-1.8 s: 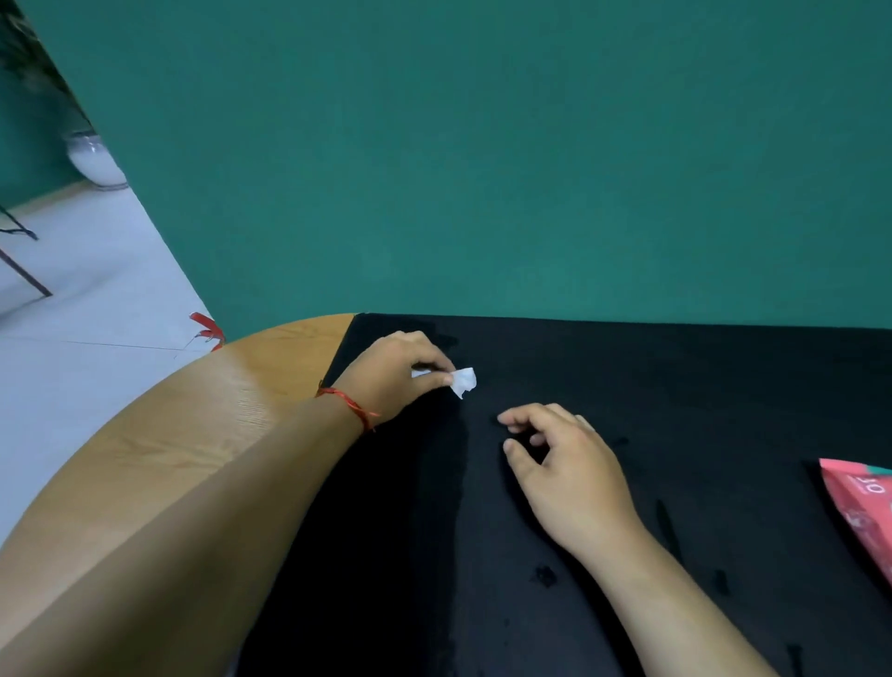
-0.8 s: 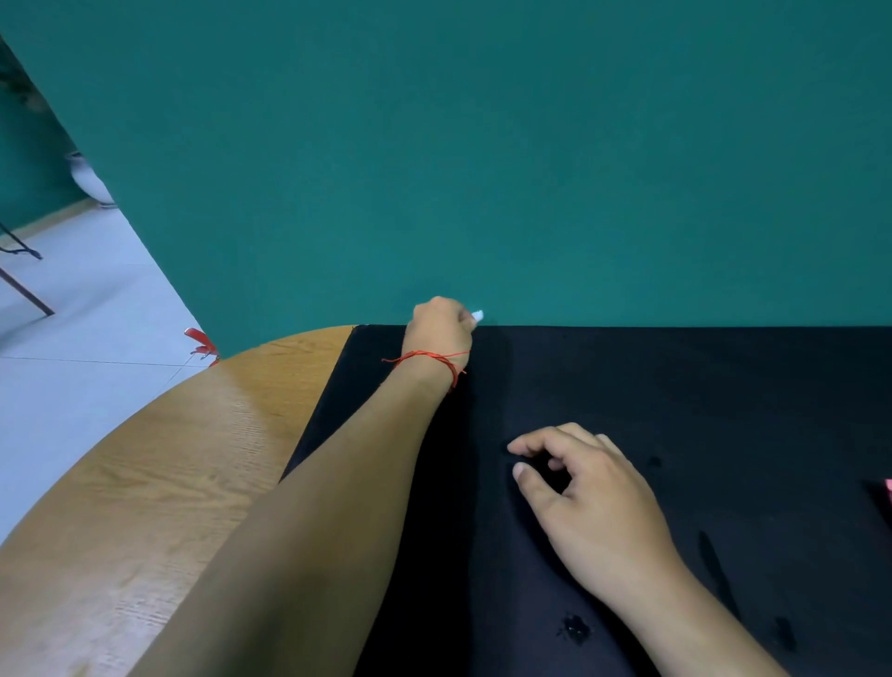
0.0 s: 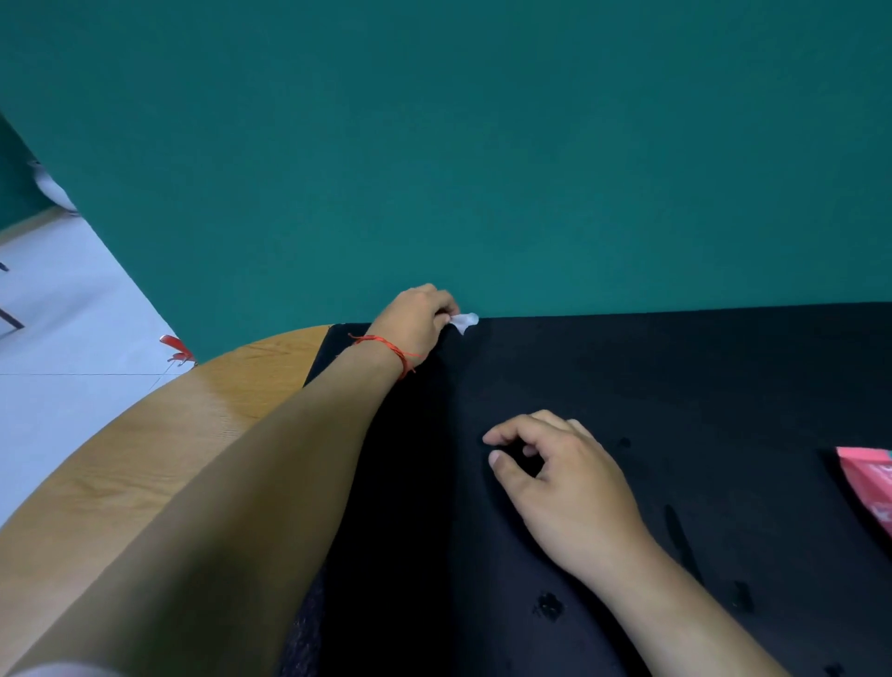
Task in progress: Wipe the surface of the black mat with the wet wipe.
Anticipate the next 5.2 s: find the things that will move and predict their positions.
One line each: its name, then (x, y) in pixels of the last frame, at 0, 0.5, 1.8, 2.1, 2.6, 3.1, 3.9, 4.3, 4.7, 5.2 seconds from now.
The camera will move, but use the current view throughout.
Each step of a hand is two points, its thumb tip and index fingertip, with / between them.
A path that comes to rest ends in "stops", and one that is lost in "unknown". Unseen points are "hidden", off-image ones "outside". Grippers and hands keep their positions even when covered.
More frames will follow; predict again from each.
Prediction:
white wet wipe: (463, 321) (450, 392) (497, 367) (496, 401) (479, 311) (487, 352) (502, 470) (512, 566) (495, 445) (496, 433)
left hand: (442, 317)/(450, 319) (428, 388)/(439, 393) (474, 362)/(488, 369) (471, 397)/(485, 401) (449, 309)/(462, 310) (462, 353)/(476, 359) (465, 475)/(489, 478) (473, 568)/(498, 578) (458, 431)/(484, 444) (477, 426)/(491, 421)
right hand: (496, 449)/(489, 442) (497, 448)/(490, 441) (540, 428)/(510, 423) (546, 426)/(517, 420) (543, 427)/(515, 423) (543, 427)/(515, 420) (554, 428)/(522, 417) (553, 429)/(522, 418) (545, 426)/(520, 418) (545, 418)/(520, 417)

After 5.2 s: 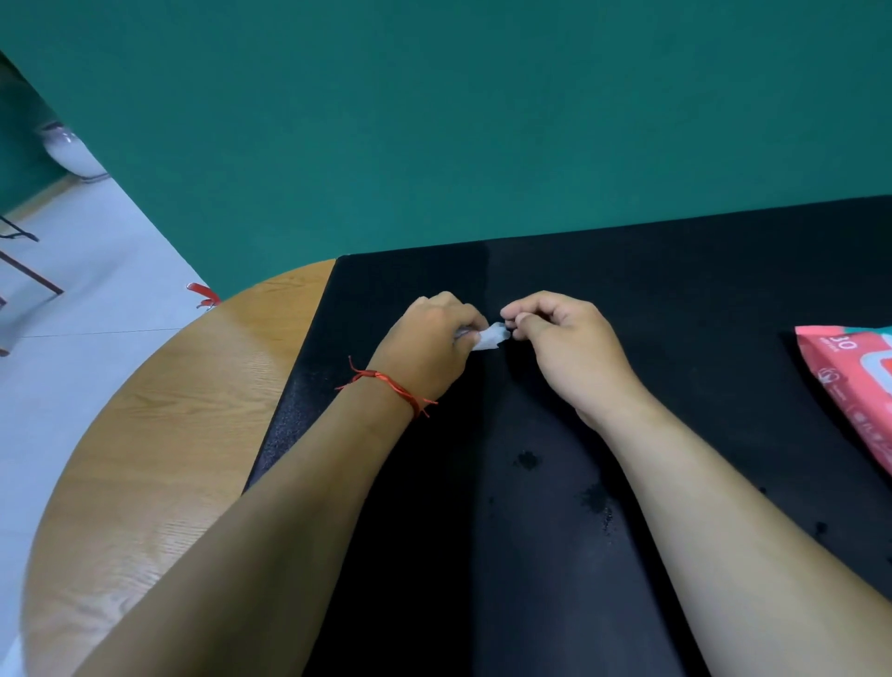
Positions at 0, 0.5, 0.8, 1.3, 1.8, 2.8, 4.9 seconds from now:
white wet wipe: (488, 336) (488, 426) (438, 432) (434, 452) (400, 597) (445, 517) outside
left hand: (470, 330)/(483, 326) (467, 424)/(479, 418) (346, 348)/(366, 339) (348, 377)/(340, 345) (347, 378)/(338, 346) (348, 378)/(340, 346) (341, 385)/(360, 356)
right hand: (528, 316)/(505, 316) (511, 322)/(495, 323) (440, 410)/(418, 402) (458, 447)/(431, 446) (425, 580)/(402, 590) (473, 510)/(452, 524) outside

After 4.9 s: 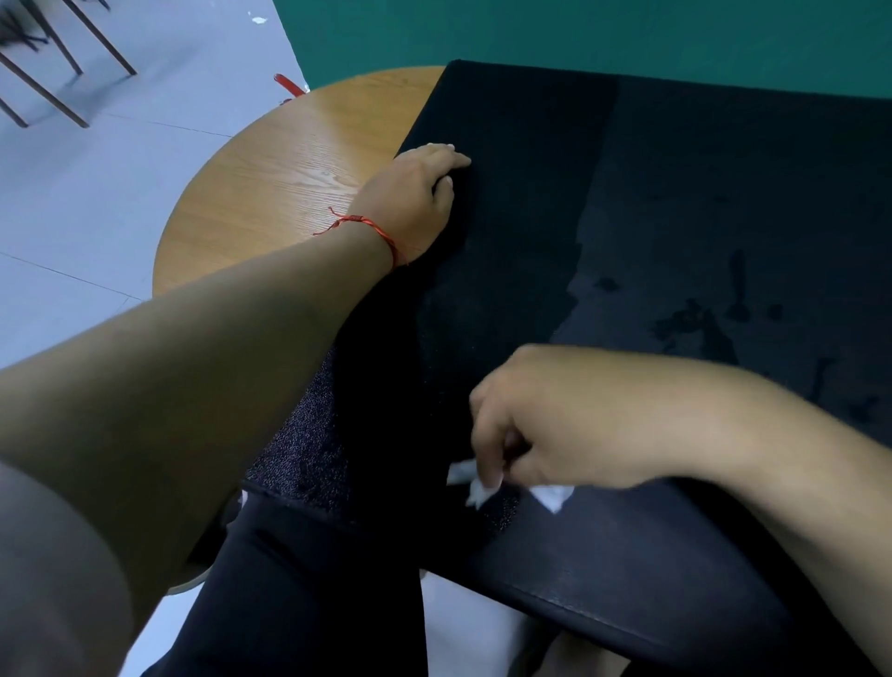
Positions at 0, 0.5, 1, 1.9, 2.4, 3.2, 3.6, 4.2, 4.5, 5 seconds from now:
white wet wipe: (481, 484) (505, 453) (527, 424) (557, 267) (520, 315) (580, 207) (594, 147) (574, 197) (590, 143) (611, 75)
left hand: (443, 179)/(464, 159) (443, 180)/(464, 159) (441, 178)/(463, 158) (441, 179)/(465, 156) (442, 179)/(465, 156) (527, 137)/(556, 126) (533, 153)/(561, 135) stops

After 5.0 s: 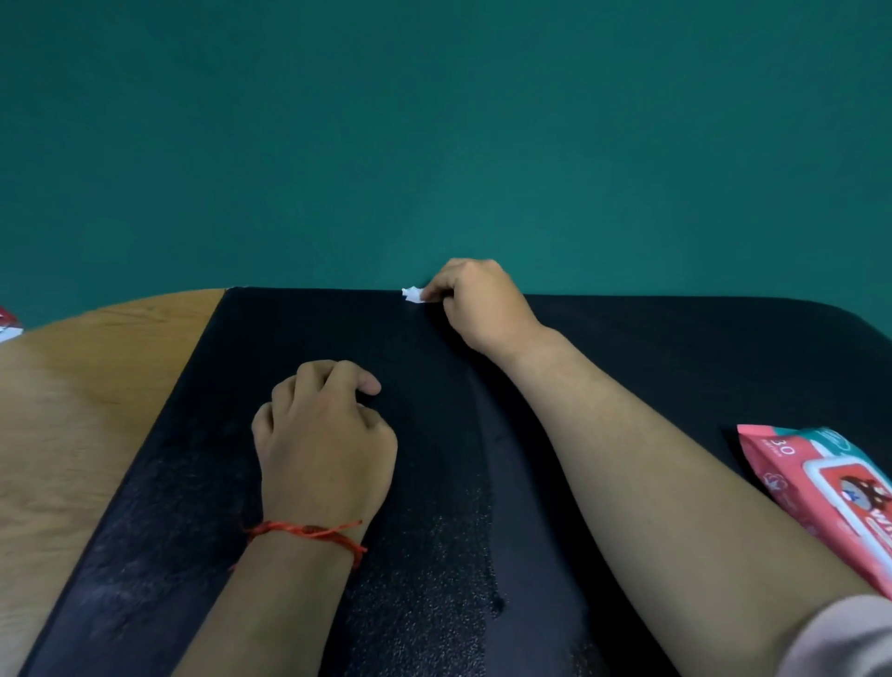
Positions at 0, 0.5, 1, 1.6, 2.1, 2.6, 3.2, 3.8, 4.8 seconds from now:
white wet wipe: (414, 295) (418, 294) (453, 293) (464, 313) (465, 352) (469, 403) (475, 464) (483, 556) outside
right hand: (467, 297)/(426, 299) (466, 306)/(430, 306) (494, 293)/(458, 288) (505, 318)/(468, 317) (510, 358)/(469, 357) (519, 410)/(476, 410) (532, 470)/(483, 473) (548, 560)/(491, 567) outside

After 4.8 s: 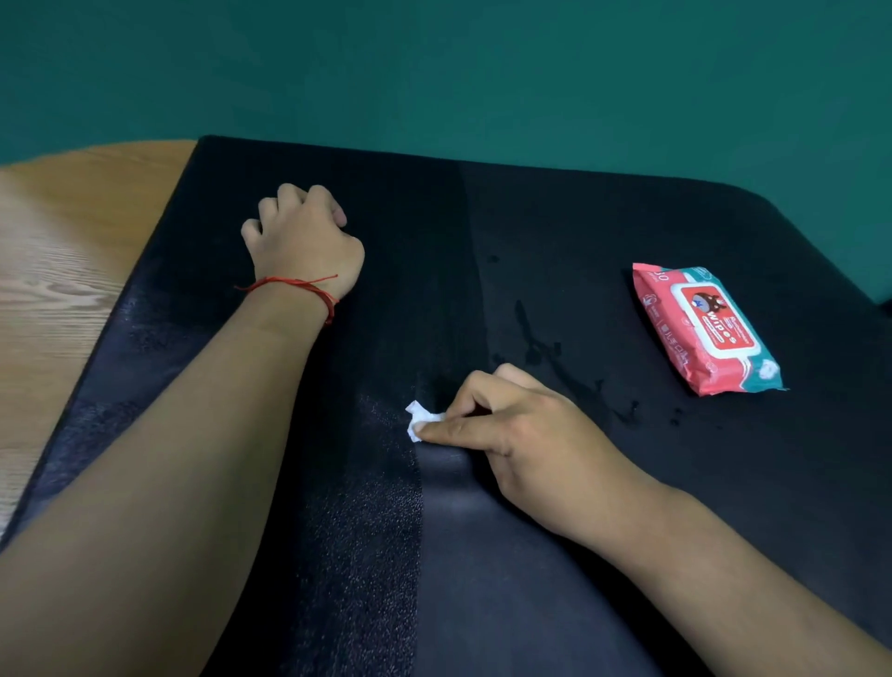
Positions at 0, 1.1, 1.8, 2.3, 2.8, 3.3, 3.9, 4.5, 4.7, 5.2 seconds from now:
white wet wipe: (424, 419) (417, 358) (420, 483) (423, 567) outside outside (398, 636) outside outside outside
left hand: (326, 239)/(337, 216) (327, 237)/(337, 215) (328, 240)/(337, 216) (327, 238)/(337, 216) (328, 237)/(336, 215) (365, 240)/(373, 220) stops
right hand: (480, 424)/(417, 428) (480, 371)/(413, 357) (483, 490)/(418, 490) (496, 569)/(426, 572) outside outside (463, 648)/(406, 633) outside outside outside

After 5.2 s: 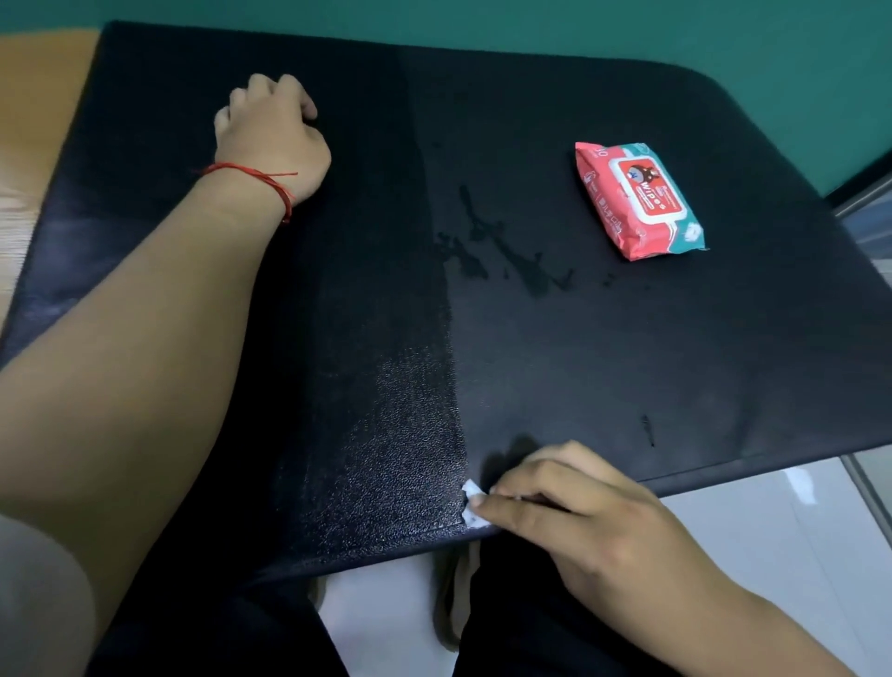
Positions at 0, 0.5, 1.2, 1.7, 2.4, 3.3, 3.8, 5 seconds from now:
white wet wipe: (475, 504) (477, 504) (464, 474) (492, 421) (497, 374) (480, 287) (468, 246) (447, 164)
left hand: (299, 124)/(306, 107) (327, 171)/(314, 143) (362, 203)/(332, 174) (363, 207)/(334, 181) (363, 209)/(335, 181) (363, 203)/(335, 174) (363, 203)/(335, 176) (355, 179)/(331, 134)
right hand: (533, 500)/(485, 490) (530, 539)/(490, 515) (490, 454)/(469, 451) (465, 511)/(462, 428) (429, 465)/(464, 353) (421, 351)/(450, 270) (409, 298)/(439, 233) (403, 192)/(422, 155)

